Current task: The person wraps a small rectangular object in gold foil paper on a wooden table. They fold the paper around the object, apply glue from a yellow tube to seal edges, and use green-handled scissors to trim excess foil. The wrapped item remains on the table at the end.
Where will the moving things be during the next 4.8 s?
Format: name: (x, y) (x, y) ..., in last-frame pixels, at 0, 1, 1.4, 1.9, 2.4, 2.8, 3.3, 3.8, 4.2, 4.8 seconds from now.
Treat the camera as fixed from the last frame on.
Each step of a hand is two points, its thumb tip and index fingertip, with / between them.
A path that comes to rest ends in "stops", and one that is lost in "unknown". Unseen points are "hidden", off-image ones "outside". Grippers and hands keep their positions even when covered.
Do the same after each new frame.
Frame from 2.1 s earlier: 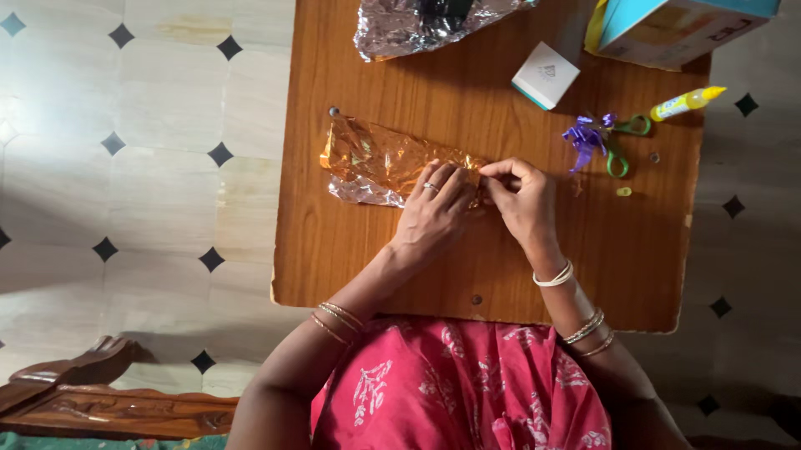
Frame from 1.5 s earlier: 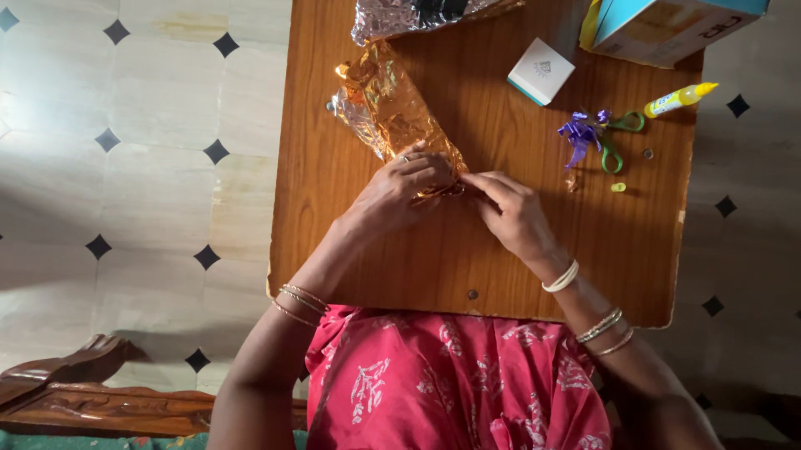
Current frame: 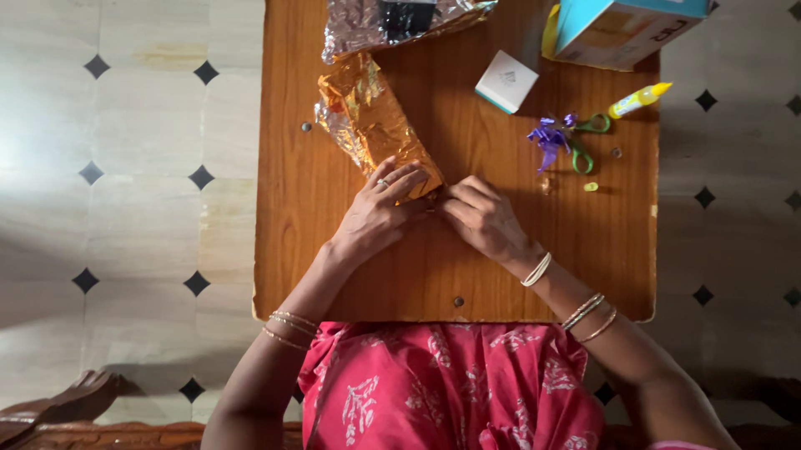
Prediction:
yellow glue tube: (638, 99) (550, 162) (462, 199) (458, 195) (453, 197) (449, 202) stops
right hand: (446, 209)/(442, 201) (542, 174)/(560, 155) (468, 214)/(466, 188) (467, 204)/(465, 182) (463, 208)/(462, 183) (457, 211)/(456, 187) stops

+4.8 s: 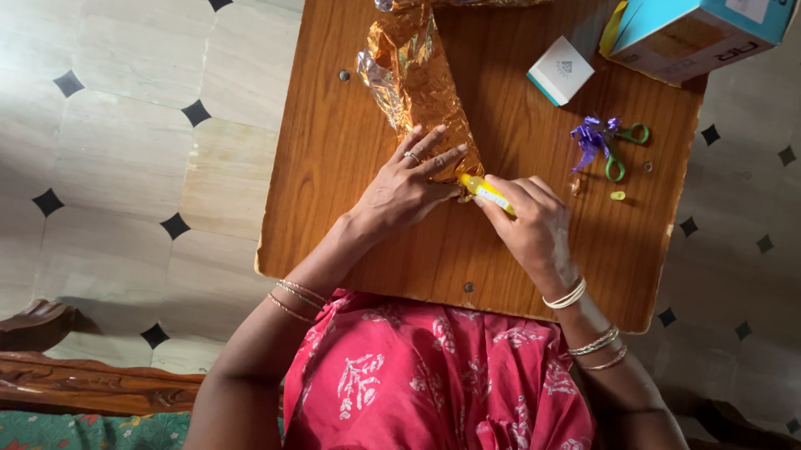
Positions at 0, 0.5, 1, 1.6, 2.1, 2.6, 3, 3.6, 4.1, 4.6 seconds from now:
yellow glue tube: (488, 193) (499, 191) (587, 160) (713, 115) stops
left hand: (451, 199)/(463, 187) (449, 198)/(462, 188) (445, 198)/(461, 191) (437, 196)/(463, 192) (445, 194)/(467, 183) (439, 200)/(457, 196) (442, 200)/(460, 195) (443, 197)/(459, 195) (445, 193)/(459, 188) (442, 180)/(462, 151)
right hand: (483, 199)/(493, 178) (487, 197)/(498, 177) (587, 165)/(599, 155) (681, 123)/(725, 107) (517, 185)/(472, 181) (510, 177)/(464, 175) (505, 176)/(468, 176) (486, 202)/(481, 184) (483, 194)/(478, 185) (465, 188)/(471, 177)

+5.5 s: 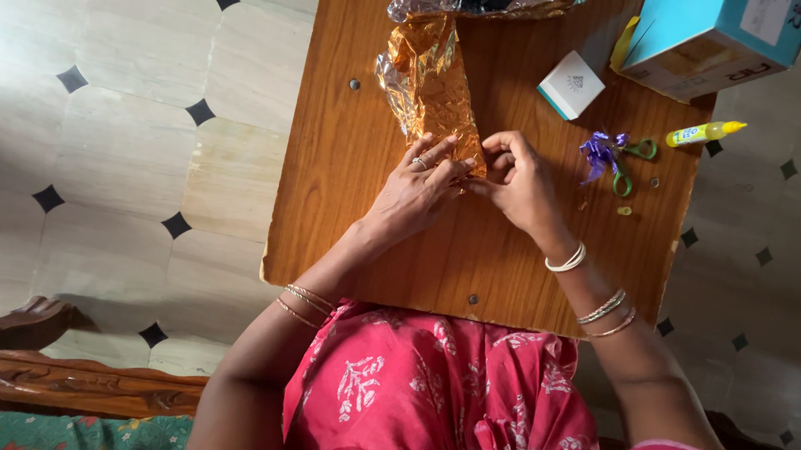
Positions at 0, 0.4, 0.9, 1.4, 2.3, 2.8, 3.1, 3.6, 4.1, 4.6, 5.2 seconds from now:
gold foil-wrapped package: (434, 103) (432, 107) (444, 105) (452, 97) (463, 95) (468, 90) (453, 82) (464, 80) (466, 80) (481, 81) (486, 93)
left hand: (458, 190)/(471, 162) (417, 130)/(371, 87) (424, 91)/(424, 107) (420, 89)/(405, 74) (460, 94)/(459, 95) (462, 143)/(460, 122) (455, 124)/(451, 111) (466, 122)/(466, 108) (467, 132)/(468, 105) (484, 176)/(476, 113) (454, 176)/(456, 125)
right hand: (464, 181)/(483, 147) (465, 177)/(475, 128) (461, 171)/(478, 124) (469, 173)/(497, 107) (472, 179)/(476, 124) (476, 172)/(494, 109) (479, 194)/(497, 114) (479, 183)/(486, 170) (484, 168)/(518, 98) (486, 167)/(495, 118) (523, 146)/(543, 70)

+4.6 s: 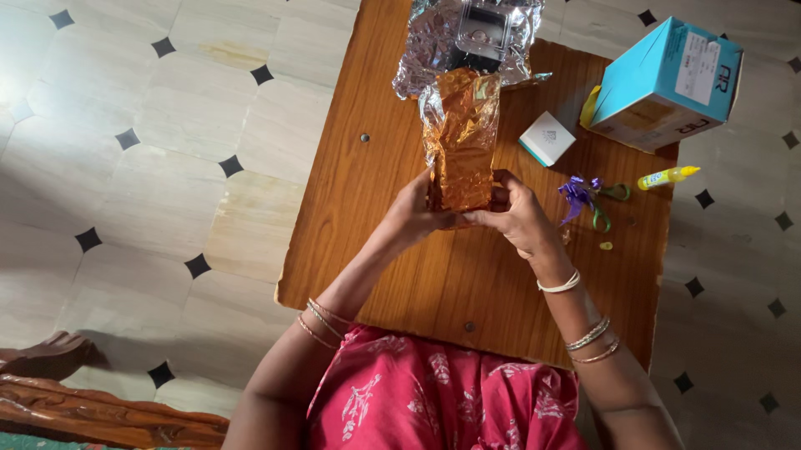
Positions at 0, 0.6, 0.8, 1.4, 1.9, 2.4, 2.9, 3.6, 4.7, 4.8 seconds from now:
gold foil-wrapped package: (461, 146) (464, 154) (475, 146) (462, 208) (460, 235) (461, 242) (468, 246) (455, 244) (466, 240) (464, 240)
left hand: (468, 219)/(459, 171) (443, 220)/(443, 180) (412, 186)/(428, 151) (426, 206)/(447, 177) (423, 229)/(424, 189) (426, 230)/(427, 214) (429, 242)/(444, 209) (416, 241)/(445, 231) (458, 242)/(457, 222) (457, 243)/(458, 223)
right hand: (470, 212)/(475, 175) (497, 193)/(508, 137) (521, 170)/(544, 109) (476, 215)/(457, 178) (469, 233)/(464, 210) (472, 227)/(469, 220) (473, 224)/(469, 220) (467, 256)/(465, 226) (519, 229)/(520, 221) (540, 219)/(541, 209)

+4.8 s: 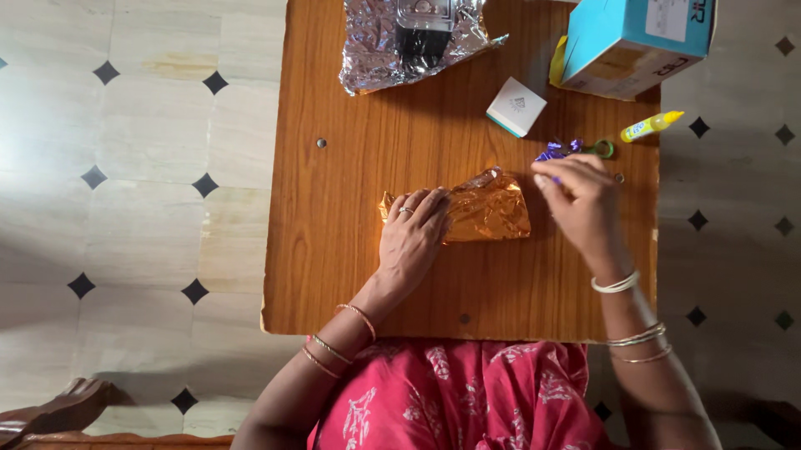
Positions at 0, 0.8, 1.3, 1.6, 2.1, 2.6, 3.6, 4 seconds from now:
left hand: (449, 217)/(446, 196) (439, 226)/(462, 206) (440, 231)/(462, 207) (441, 228)/(460, 208) (439, 234)/(461, 206) (447, 221)/(442, 186) (435, 234)/(453, 195) (431, 232)/(452, 196)
right hand: (535, 177)/(535, 166) (507, 188)/(508, 159) (505, 180)/(511, 163) (491, 179)/(495, 176) (465, 193)/(464, 178) (476, 194)/(469, 191) (476, 226)/(473, 173) (484, 215)/(492, 166)

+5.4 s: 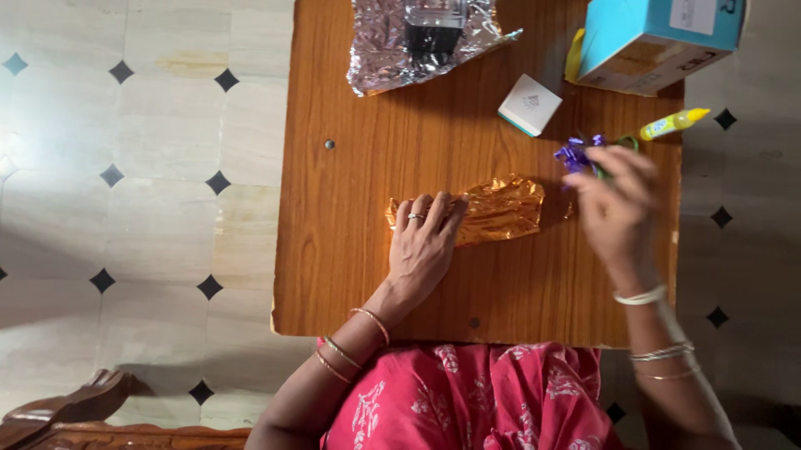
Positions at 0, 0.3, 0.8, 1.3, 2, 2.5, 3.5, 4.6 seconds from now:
gold foil-wrapped package: (466, 214) (468, 212) (474, 213) (480, 207) (470, 220) (476, 215) stops
left hand: (445, 229)/(462, 193) (446, 228)/(462, 195) (471, 236)/(468, 205) (473, 231)/(471, 201) (384, 205)/(378, 183) (417, 237)/(392, 210) (411, 233)/(408, 226) (412, 217)/(406, 191)
right hand: (582, 178)/(571, 180) (681, 171)/(691, 162) (608, 220)/(608, 209) (663, 199)/(667, 191) (639, 177)/(649, 156) (443, 246)/(431, 229) (433, 235)/(419, 222) (428, 223)/(427, 216)

